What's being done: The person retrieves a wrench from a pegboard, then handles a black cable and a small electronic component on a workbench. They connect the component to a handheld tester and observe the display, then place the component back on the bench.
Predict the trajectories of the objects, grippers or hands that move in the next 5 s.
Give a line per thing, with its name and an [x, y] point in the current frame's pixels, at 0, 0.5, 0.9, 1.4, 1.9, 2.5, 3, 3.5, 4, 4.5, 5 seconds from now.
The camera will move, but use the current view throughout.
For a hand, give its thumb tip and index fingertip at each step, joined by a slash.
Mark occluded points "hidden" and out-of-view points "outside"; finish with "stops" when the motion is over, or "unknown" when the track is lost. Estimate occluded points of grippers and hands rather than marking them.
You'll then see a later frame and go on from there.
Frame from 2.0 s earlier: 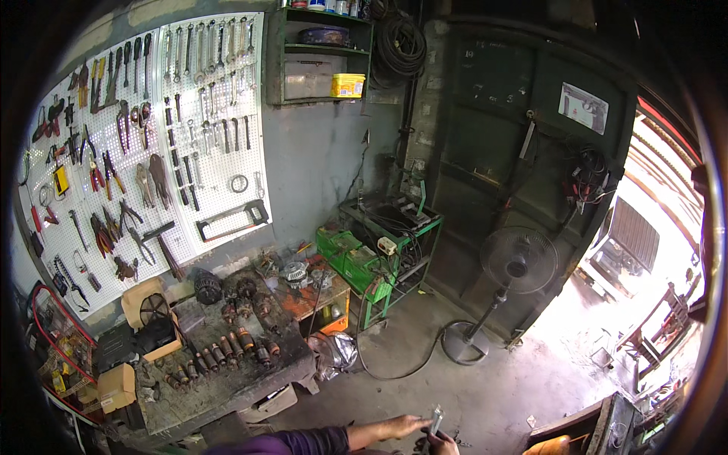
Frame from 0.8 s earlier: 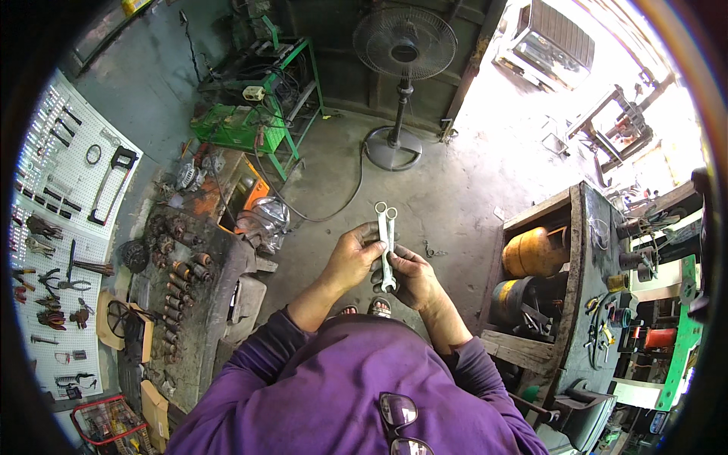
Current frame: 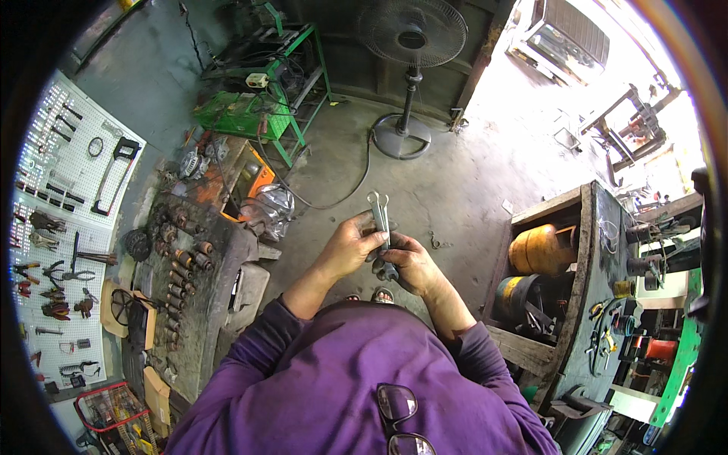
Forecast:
larger silver combination wrench: [378, 227] [324, 225] [227, 202] [180, 187] [141, 179] [88, 165] hidden hidden hidden hidden hidden
smaller silver combination wrench: [386, 225] [335, 213] [247, 197] [195, 183] [203, 151] hidden hidden hidden hidden hidden [135, 141]
left hand: [385, 232]/[390, 220] [326, 212]/[333, 211] [236, 201]/[241, 191] [186, 187]/[190, 182] [141, 186]/[150, 176] [102, 163]/[99, 155] unknown
right hand: [382, 252]/[372, 242] [340, 228]/[338, 226] [252, 201]/[246, 202] [199, 184]/[197, 190] [204, 153]/[199, 159] [244, 187]/[242, 187] [269, 182]/[273, 184] [278, 182]/[281, 183] [275, 188]/[280, 190] [262, 188]/[265, 188] [140, 154]/[140, 144]

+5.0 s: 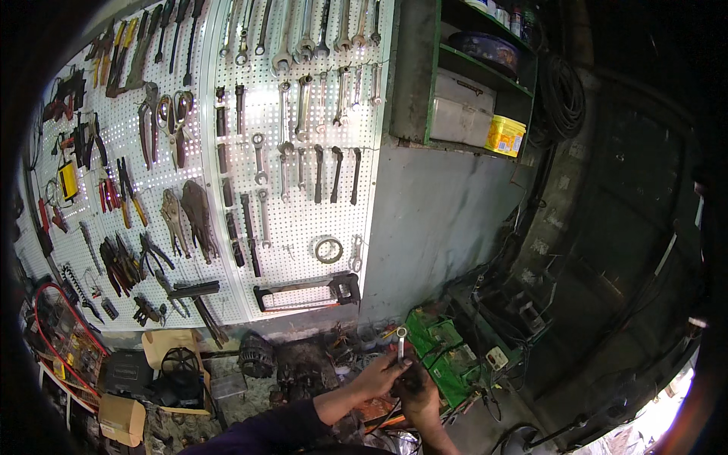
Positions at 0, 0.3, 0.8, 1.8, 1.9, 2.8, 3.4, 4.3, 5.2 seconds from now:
smaller silver combination wrench: [400, 353] [377, 232] [361, 111] [350, 88] [348, 85] [342, 95] hidden hidden hidden
left hand: [408, 362]/[406, 367] [380, 229]/[393, 242] [354, 109]/[373, 113] [350, 96]/[356, 96] [349, 93]/[354, 93] [351, 415]/[348, 412] outside outside unknown
right hand: [396, 380]/[402, 363] [419, 422]/[427, 409] [434, 454]/[439, 452] outside outside outside outside unknown

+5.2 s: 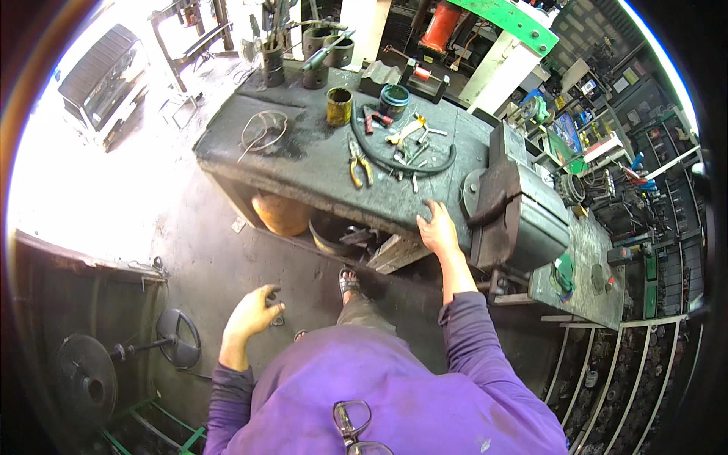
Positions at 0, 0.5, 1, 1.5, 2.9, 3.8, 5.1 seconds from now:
curved black corrugated hose: [384, 163] [405, 165] [273, 169] [279, 144] [331, 173] [317, 165] [317, 165]
circuit tester with thin wire and red clamps: [387, 136] [387, 136] [387, 136] [405, 157] [465, 137] [571, 209] [251, 208]
left hand: [282, 308]/[275, 289] [331, 213]/[321, 186] [271, 183]/[262, 173] [278, 153]/[283, 125] [319, 187]/[319, 171] [421, 122]/[410, 130] [122, 235]/[142, 219]
right hand: [420, 219]/[427, 205] [416, 177]/[418, 164] [397, 176]/[408, 160] [402, 176]/[415, 168] [460, 135]/[464, 133] [683, 343]/[685, 307] [336, 226]/[326, 218]

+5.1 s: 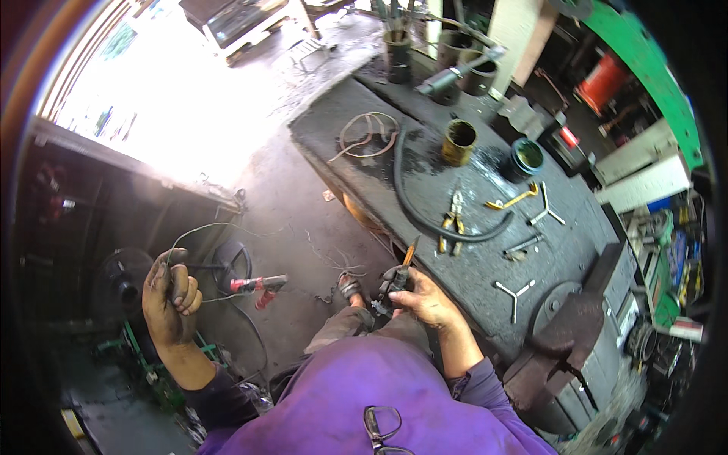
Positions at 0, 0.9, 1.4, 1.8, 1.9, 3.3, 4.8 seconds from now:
circuit tester with thin wire and red clamps: [296, 267] [263, 339] [254, 340] [239, 331] [244, 330] [250, 326] [250, 332]
left hand: [159, 267]/[182, 250] [203, 355]/[211, 352] [206, 365]/[213, 362] [234, 332]/[242, 326] [233, 330]/[242, 324] [235, 316]/[246, 316] [243, 341]/[263, 334]
right hand: [392, 292]/[388, 276] [349, 285]/[358, 275] [445, 196]/[461, 190] [270, 316]/[252, 287] [260, 330]/[248, 307] [275, 351]/[272, 343] [253, 323]/[264, 316]

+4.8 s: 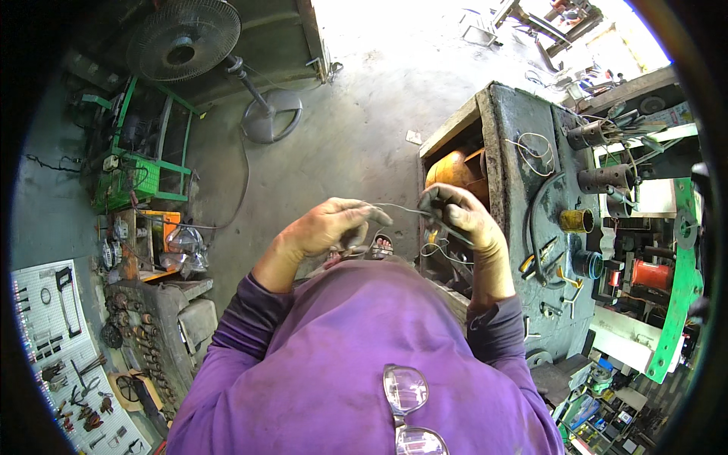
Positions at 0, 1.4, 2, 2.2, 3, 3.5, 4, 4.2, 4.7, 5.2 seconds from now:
circuit tester with thin wire and red clamps: [392, 209] [350, 184] [400, 207] [345, 217] [402, 218] [454, 211] [364, 198] [360, 211] [311, 197] [347, 242]
left hand: [368, 210]/[386, 219] [271, 148]/[293, 147] [385, 233]/[395, 232] [332, 147]/[367, 135] [405, 219]/[406, 173] [448, 192]/[456, 205] [375, 132]/[377, 105] [348, 142]/[324, 120] [296, 159]/[285, 128] [357, 250]/[368, 261]
right hand: [455, 215]/[420, 207] [430, 235]/[432, 237] [449, 189]/[451, 185] [392, 247]/[389, 239] [420, 249]/[419, 236] [489, 234]/[490, 226] [471, 241]/[465, 227] [428, 256]/[413, 242] [416, 248]/[408, 234] [369, 214]/[367, 208]

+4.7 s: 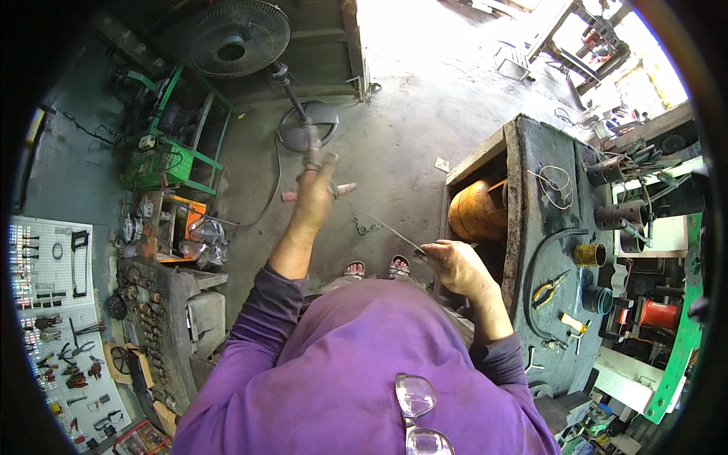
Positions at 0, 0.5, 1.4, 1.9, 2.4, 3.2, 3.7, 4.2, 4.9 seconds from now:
circuit tester with thin wire and red clamps: [341, 199] [369, 247] [319, 288] [255, 363] [200, 423] [196, 450] outside outside [145, 448]
left hand: [333, 161]/[325, 133] [378, 254]/[386, 268] [313, 301]/[324, 299] [255, 370]/[260, 356] [201, 424]/[198, 418] [198, 452]/[199, 449] outside outside [140, 449]/[142, 448]
right hand: [432, 262]/[426, 248] [393, 223]/[391, 218] [328, 300]/[325, 283] [251, 354]/[245, 347] [203, 424]/[205, 415] [186, 449]/[188, 446] outside outside [152, 427]/[153, 424]

